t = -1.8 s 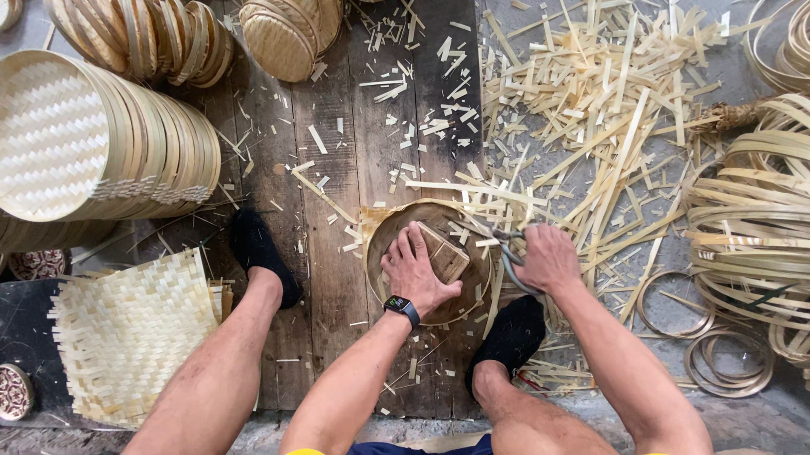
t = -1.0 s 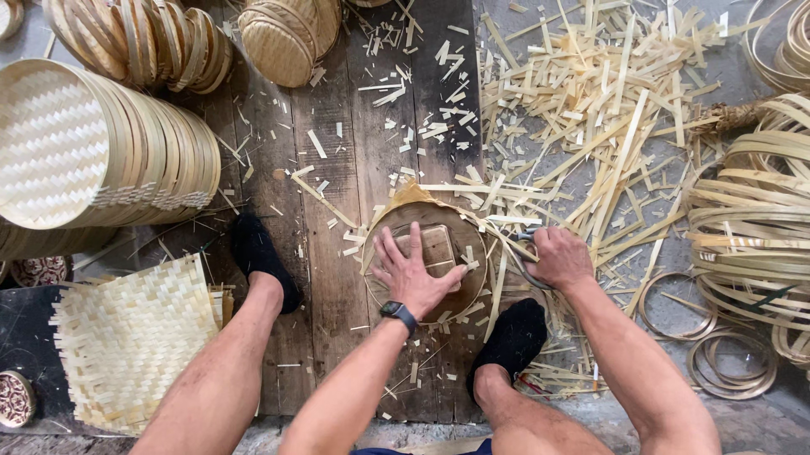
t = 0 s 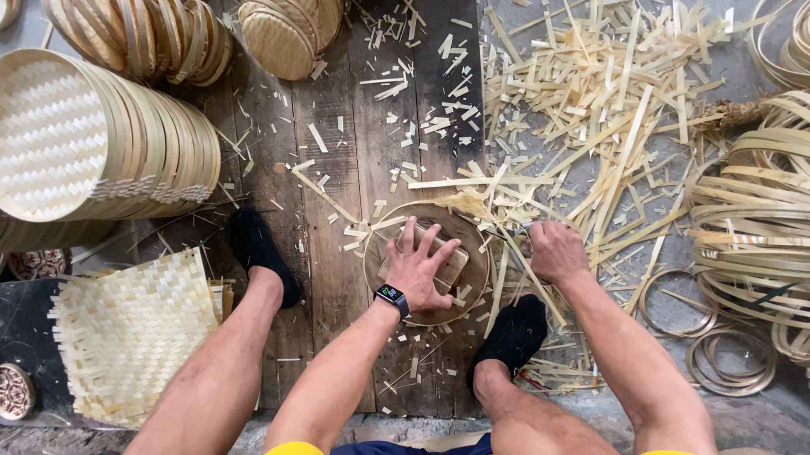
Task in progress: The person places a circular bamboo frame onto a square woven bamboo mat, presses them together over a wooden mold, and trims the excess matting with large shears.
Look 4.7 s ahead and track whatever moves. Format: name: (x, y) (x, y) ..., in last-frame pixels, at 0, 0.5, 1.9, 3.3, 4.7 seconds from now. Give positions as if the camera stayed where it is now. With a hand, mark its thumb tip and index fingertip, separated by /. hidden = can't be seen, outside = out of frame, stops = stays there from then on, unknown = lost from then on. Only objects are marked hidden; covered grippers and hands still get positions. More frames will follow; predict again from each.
large metal shears: (524, 240) (526, 235) (572, 223) stops
round woven bamboo tray: (427, 263) (422, 265) (429, 277) (434, 276) (439, 209)
round wooden mold with block base: (428, 263) (424, 265) (430, 280) (433, 274) (448, 222)
left hand: (446, 299)/(457, 241) (432, 314)/(457, 257) (458, 224)/(449, 221) (378, 242)/(377, 244) (397, 261)/(394, 229)
right hand: (523, 237)/(540, 235) (526, 245)/(549, 239) (485, 265)/(490, 266) (491, 280)/(490, 272) (460, 258)/(515, 209)

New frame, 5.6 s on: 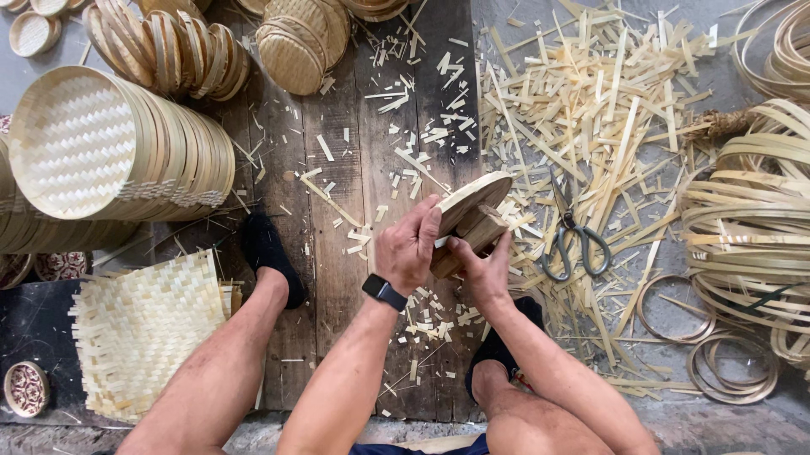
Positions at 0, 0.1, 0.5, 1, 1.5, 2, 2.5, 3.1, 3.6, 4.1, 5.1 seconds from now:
round woven bamboo tray: (458, 207) (459, 209) (456, 218) (331, 203) (407, 243) (421, 241) (258, 114) (71, 143) (70, 145) (81, 138) (81, 138)
round wooden mold with block base: (466, 224) (466, 224) (460, 235) (442, 246) (441, 277) (430, 268) (419, 258) stops
square woven bamboo mat: (148, 332) (148, 332) (148, 332) (148, 332) (148, 332) (148, 332) (148, 332) (148, 332) (148, 332) (151, 360) (198, 287)
left hand: (437, 213)/(437, 195) (442, 214)/(439, 195) (430, 213)/(430, 198) (243, 177)/(258, 183) (351, 193)/(355, 194) (484, 271)/(475, 242) (235, 220)/(240, 214) (106, 214)/(101, 194) (107, 234)/(76, 196) (220, 361)/(189, 357) (128, 365)/(123, 372)
right hand: (451, 243)/(491, 222) (450, 243)/(492, 221) (461, 260)/(486, 236) (465, 268)/(452, 259) (478, 287)/(473, 276) (489, 298)/(487, 290) (487, 303)/(485, 294) (487, 302)/(483, 294) (489, 303)/(487, 293) (489, 301)/(487, 293) (489, 294)/(490, 287)

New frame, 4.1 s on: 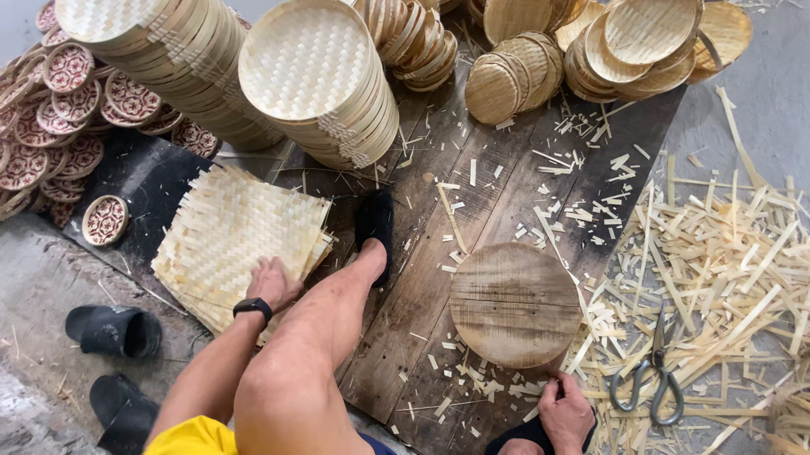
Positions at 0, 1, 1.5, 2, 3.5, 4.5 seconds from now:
square woven bamboo mat: (240, 248) (371, 216) (547, 317) (538, 304) (567, 309) (567, 309)
left hand: (298, 283)/(276, 264) (331, 241)/(315, 244) (498, 374)/(507, 364) (479, 281)/(472, 273) (465, 250)/(442, 231) (674, 290)/(693, 294)
right hand: (553, 380)/(553, 372) (561, 373)/(562, 369) (593, 346)/(599, 338) (586, 337)/(593, 336) outside outside

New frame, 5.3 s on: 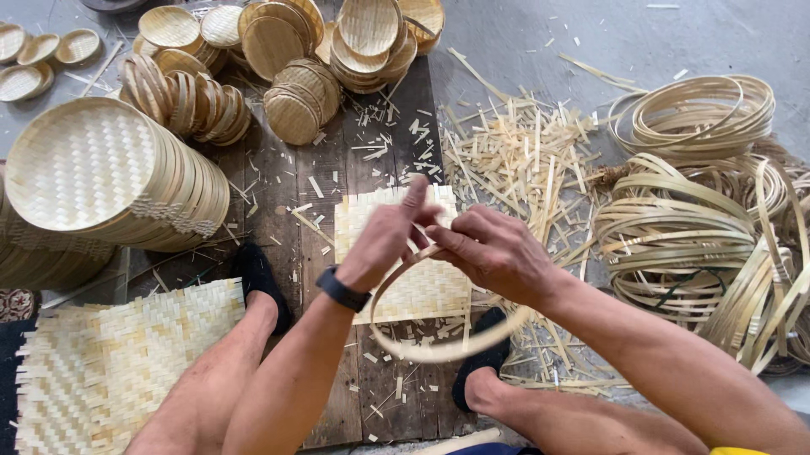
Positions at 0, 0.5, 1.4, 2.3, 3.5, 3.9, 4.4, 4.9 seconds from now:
square woven bamboo mat: (402, 255) (402, 255) (402, 255) (402, 255) (402, 255) (402, 255) (403, 238) (408, 241)
circular bamboo hoop: (449, 301) (479, 319) (414, 222) (396, 258) (403, 262) (404, 257) (410, 251) (411, 253)
left hand: (410, 190)/(433, 224) (400, 203)/(403, 254) (322, 195)/(324, 222) (336, 249)/(333, 252) (345, 262)/(337, 255) (344, 260)/(337, 254) (394, 202)/(389, 187) (399, 189)/(397, 191)
right hand: (438, 258)/(435, 236) (417, 246)/(422, 244) (509, 191)/(483, 199) (450, 250)/(454, 242) (453, 252)/(461, 249) (455, 251)/(462, 247) (378, 306)/(379, 255) (375, 306)/(381, 263)

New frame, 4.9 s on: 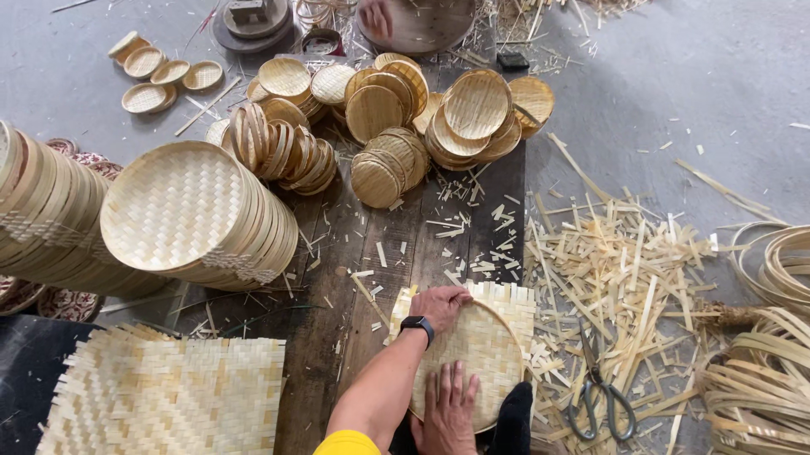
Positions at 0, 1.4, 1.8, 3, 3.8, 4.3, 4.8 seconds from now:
large metal shears: (595, 382) (595, 382) (595, 382) (595, 382) (595, 382) (595, 382) (581, 401)
round wooden mold with block base: hidden hidden hidden hidden (437, 366) (454, 375) (471, 369)
square woven bamboo mat: (466, 354) (457, 370) (454, 375) (444, 351) (433, 359) (449, 378) (464, 370)
circular bamboo hoop: (466, 364) (456, 376) (453, 381) (444, 354) (433, 361) (449, 378) (464, 370)
left hand: (468, 295)/(465, 294) (472, 303)/(456, 311) (466, 301)/(456, 301) (366, 320)/(359, 324) (364, 334)/(377, 339) (425, 346)/(389, 328) (489, 413)/(470, 337)
right hand: (415, 421)/(432, 374) (493, 319)/(486, 316) (475, 300)/(473, 309) (610, 361)/(624, 360) (501, 367)/(504, 370) (535, 392)/(535, 386) (568, 427)/(580, 430)

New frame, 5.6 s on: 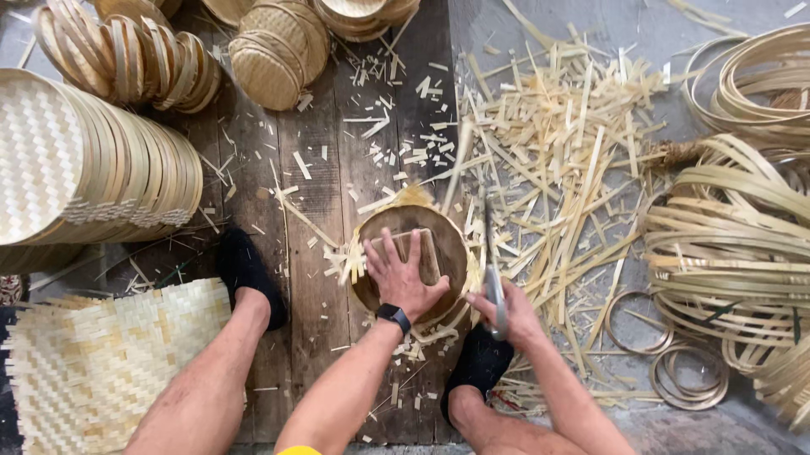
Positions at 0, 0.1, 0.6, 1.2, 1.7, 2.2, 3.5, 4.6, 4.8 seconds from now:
large metal shears: (492, 276) (510, 276) (495, 263) (490, 263) (517, 262) (506, 266) (550, 293) (509, 274) (511, 263)
round wooden mold with block base: (410, 263) (411, 260) (414, 258) (417, 265) (418, 267) (416, 270) (413, 274) (430, 269) (431, 268)
square woven bamboo mat: (410, 263) (411, 262) (414, 261) (416, 270) (416, 274) (415, 276) (413, 276) (428, 273) (430, 270)
circular bamboo hoop: (410, 263) (411, 262) (414, 261) (416, 270) (416, 274) (415, 276) (413, 276) (428, 273) (430, 270)
left hand: (446, 280)/(417, 226) (440, 288)/(422, 228) (444, 282)/(414, 227) (441, 294)/(426, 234) (439, 301)/(431, 239) (424, 310)/(441, 250) (468, 192)/(471, 199) (450, 304)/(432, 236) (474, 282)/(421, 232)
right hand: (472, 297)/(485, 300) (489, 290)/(507, 297) (510, 271)/(522, 275) (486, 276)/(516, 273) (520, 279)/(544, 272) (516, 274)/(531, 281) (545, 340)/(512, 329) (520, 283)/(534, 286) (514, 275)/(537, 274)

